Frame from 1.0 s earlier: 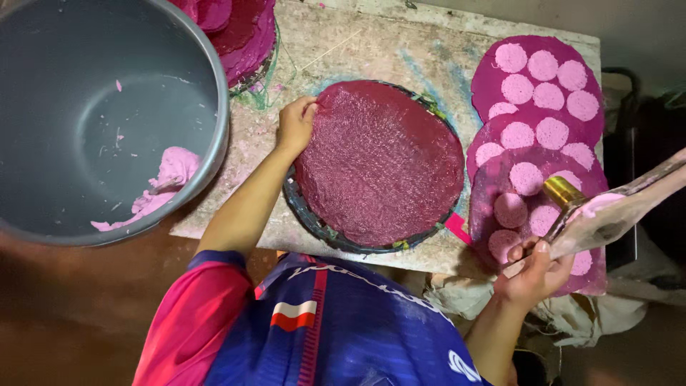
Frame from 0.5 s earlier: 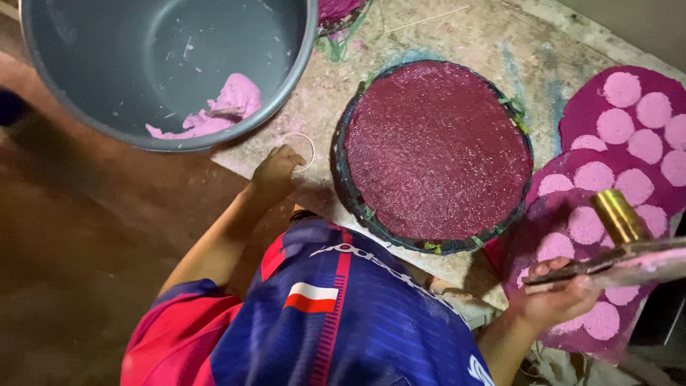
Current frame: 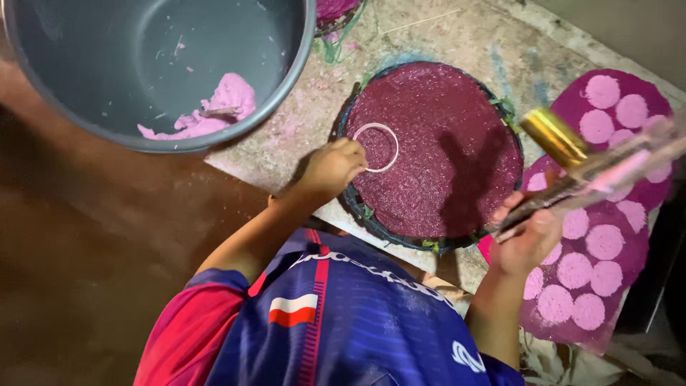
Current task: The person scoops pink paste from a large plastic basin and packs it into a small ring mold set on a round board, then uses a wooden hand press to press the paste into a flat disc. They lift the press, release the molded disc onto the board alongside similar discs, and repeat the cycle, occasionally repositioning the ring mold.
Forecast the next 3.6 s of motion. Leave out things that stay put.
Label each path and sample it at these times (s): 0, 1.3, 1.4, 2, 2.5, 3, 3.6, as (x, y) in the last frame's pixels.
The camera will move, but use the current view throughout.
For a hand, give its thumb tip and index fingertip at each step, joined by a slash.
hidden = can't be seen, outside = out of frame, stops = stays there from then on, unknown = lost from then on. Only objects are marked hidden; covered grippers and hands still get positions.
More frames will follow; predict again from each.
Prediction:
wooden hand press with brass cylinder: (584, 177) (63, 105) (116, 96) (72, 60) (92, 53) (85, 42) (34, 11)
small white ring mold: (375, 147) (335, 132) (335, 132) (335, 132) (335, 132) (335, 132) hidden
paste-covered spatula: (219, 112) (251, 70) (223, 27) (293, 79) (273, 139) (267, 111) (138, 48)
lump of pink paste: (218, 108) (218, 108) (201, 60) (241, 124) (227, 117) (143, 93) outside
left hand: (364, 173)/(364, 168) (57, 126)/(94, 127) (113, 121)/(137, 118) (104, 79)/(57, 35) (100, 61)/(50, 19) (96, 56)/outside (57, 42)/outside
right hand: (543, 218)/(539, 189) (207, 10)/(188, 20) outside (282, 68)/(272, 61) (256, 141)/(244, 127) (240, 98)/(241, 88) (67, 7)/outside

